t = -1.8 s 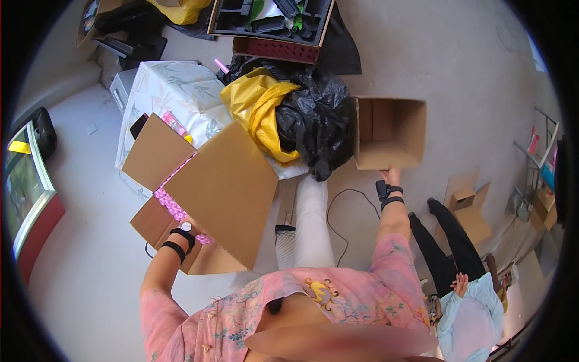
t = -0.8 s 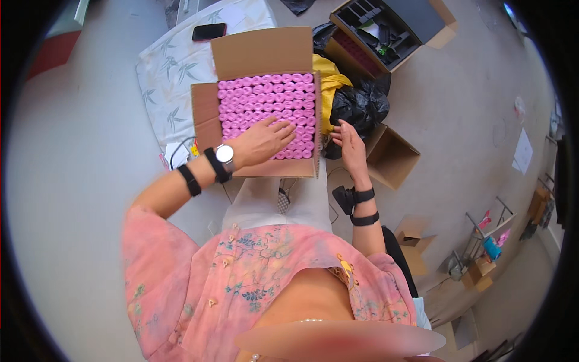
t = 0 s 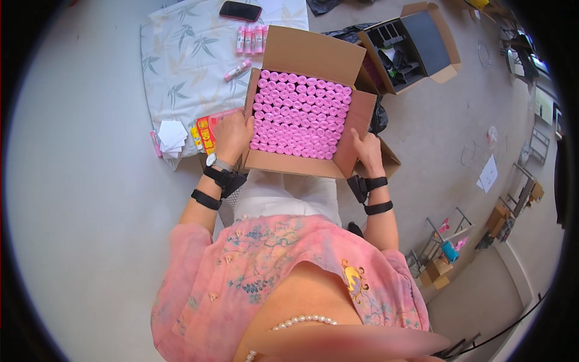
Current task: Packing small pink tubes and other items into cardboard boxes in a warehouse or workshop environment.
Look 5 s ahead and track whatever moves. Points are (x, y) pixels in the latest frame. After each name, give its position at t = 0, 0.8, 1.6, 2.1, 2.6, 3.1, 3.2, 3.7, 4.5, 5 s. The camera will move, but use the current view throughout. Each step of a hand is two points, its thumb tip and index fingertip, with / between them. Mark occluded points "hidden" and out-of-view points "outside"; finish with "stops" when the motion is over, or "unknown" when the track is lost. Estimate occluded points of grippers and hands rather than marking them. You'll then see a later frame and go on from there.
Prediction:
cardboard box full of pink rolls: (301, 116) (304, 112) (300, 111) (296, 114) (288, 114) (289, 112) stops
left hand: (252, 120)/(241, 122) (240, 122)/(236, 120) (251, 98)/(244, 99) (250, 131)/(244, 133) (252, 145)/(246, 151) (261, 143)/(263, 144) (263, 140)/(264, 140) (244, 149)/(247, 145) (228, 162)/(232, 155) (220, 162)/(225, 154)
right hand: (353, 130)/(359, 138) (346, 131)/(352, 142) (350, 152)/(356, 170) (355, 128)/(360, 134) (336, 107)/(336, 108) (331, 100)/(332, 99) (332, 99)/(334, 94) (288, 109)/(294, 96) (278, 78)/(291, 67) (278, 77)/(291, 66)

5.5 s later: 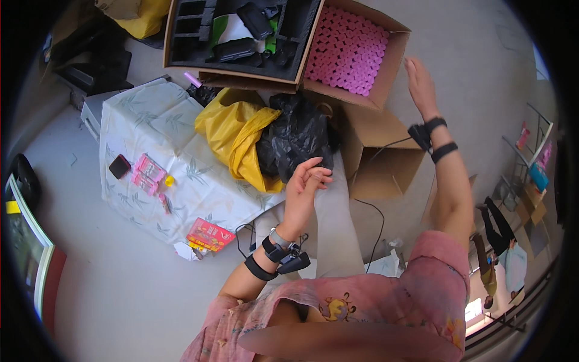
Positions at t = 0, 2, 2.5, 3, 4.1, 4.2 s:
left hand: (318, 172)/(321, 160) (170, 199)/(162, 196) (145, 193)/(138, 195) stops
right hand: (409, 65)/(407, 60) (201, 181)/(194, 164) (187, 74)/(187, 68) (210, 80)/(210, 77) (200, 69)/(204, 65) (193, 68)/(194, 67)

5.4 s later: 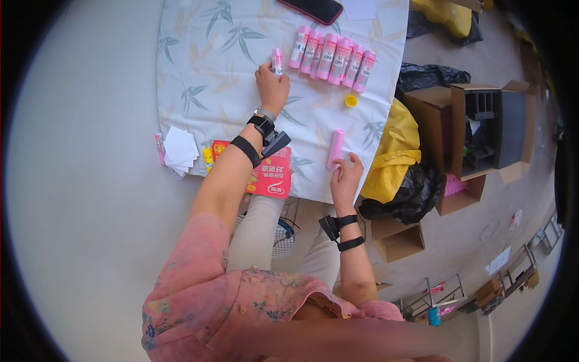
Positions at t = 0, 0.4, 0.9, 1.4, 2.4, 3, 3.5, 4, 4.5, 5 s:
bunch of labeled pink rolls: (333, 59) (333, 59) (329, 54) (326, 54) (328, 57) (330, 57) (320, 53) (317, 53) (267, 43) (172, 39)
single labeled pink roll: (277, 62) (293, 39) (285, 36) (283, 38) hidden hidden hidden hidden hidden hidden
left hand: (282, 77)/(271, 65) (313, 61)/(286, 41) (305, 58)/(279, 35) (305, 58)/(277, 35) (299, 55)/(281, 33) (307, 56)/(282, 33) (305, 56)/(273, 33) (311, 54)/(283, 39) (264, 44)/(263, 36) (171, 36)/(176, 35)
right hand: (339, 170)/(336, 162) (354, 146)/(356, 135) (317, 67)/(354, 51) (320, 66)/(354, 46) (294, 61)/(314, 41) (364, 77)/(383, 67) (341, 70)/(363, 58) (327, 64)/(343, 60) (270, 51)/(275, 44) (171, 43)/(172, 38)

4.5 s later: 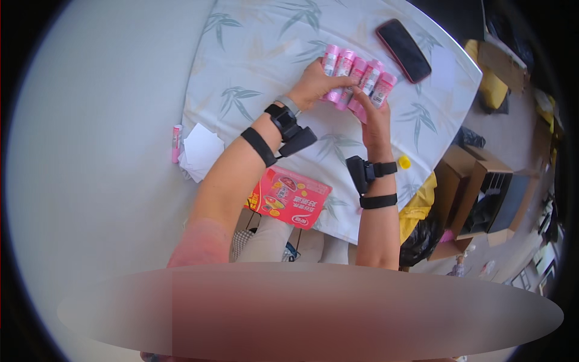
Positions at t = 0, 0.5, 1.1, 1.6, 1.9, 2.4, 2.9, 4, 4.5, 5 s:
bunch of labeled pink rolls: (356, 80) (235, 20) (226, 12) (235, 15) (232, 20) (219, 56) (204, 75) (209, 79) (214, 82) (214, 82)
left hand: (354, 81)/(350, 67) (236, 16)/(238, 16) (220, 14)/(211, 6) (233, 12)/(223, 11) (232, 12)/(233, 13) (218, 56)/(214, 49) (201, 76)/(189, 67) (200, 95)/(202, 92) (187, 155)/(175, 147) (305, 230)/(294, 210)
right hand: (356, 90)/(358, 82) (235, 25)/(235, 20) (221, 22)/(254, 19) (244, 17)/(262, 10) (235, 21)/(246, 16) (223, 62)/(230, 55) (205, 88)/(223, 75) (232, 93)/(250, 75) (236, 107)/(252, 84) (287, 296)/(309, 279)

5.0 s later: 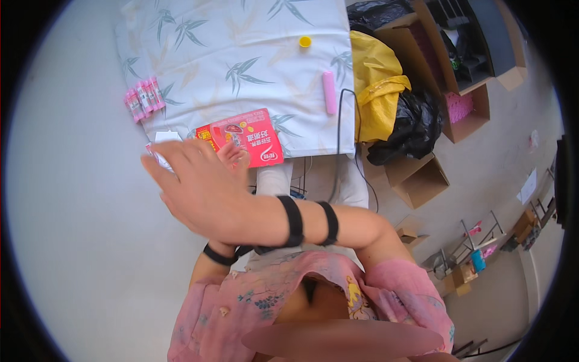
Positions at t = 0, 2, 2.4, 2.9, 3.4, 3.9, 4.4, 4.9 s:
empty brown cardboard box: (417, 179) (417, 179) (417, 179) (417, 179) (417, 179) (415, 174) (401, 190) (409, 189)
black plastic bag: (412, 127) (412, 127) (412, 127) (420, 128) (360, 123) (396, 125) (392, 121) (389, 108)
left hand: (248, 155)/(233, 144) (208, 118)/(188, 116) (359, 164)/(352, 140) (411, 139)/(416, 138) (315, 130)/(309, 119) (371, 137)/(377, 125) (380, 123)/(391, 108) (368, 83)/(375, 56)
right hand: (168, 190)/(150, 156) (330, 192)/(326, 175) (364, 229)/(366, 219) (408, 199)/(411, 190) (410, 154)/(425, 156) (399, 169)/(405, 168) (385, 212)/(391, 206) (403, 123)/(420, 123)

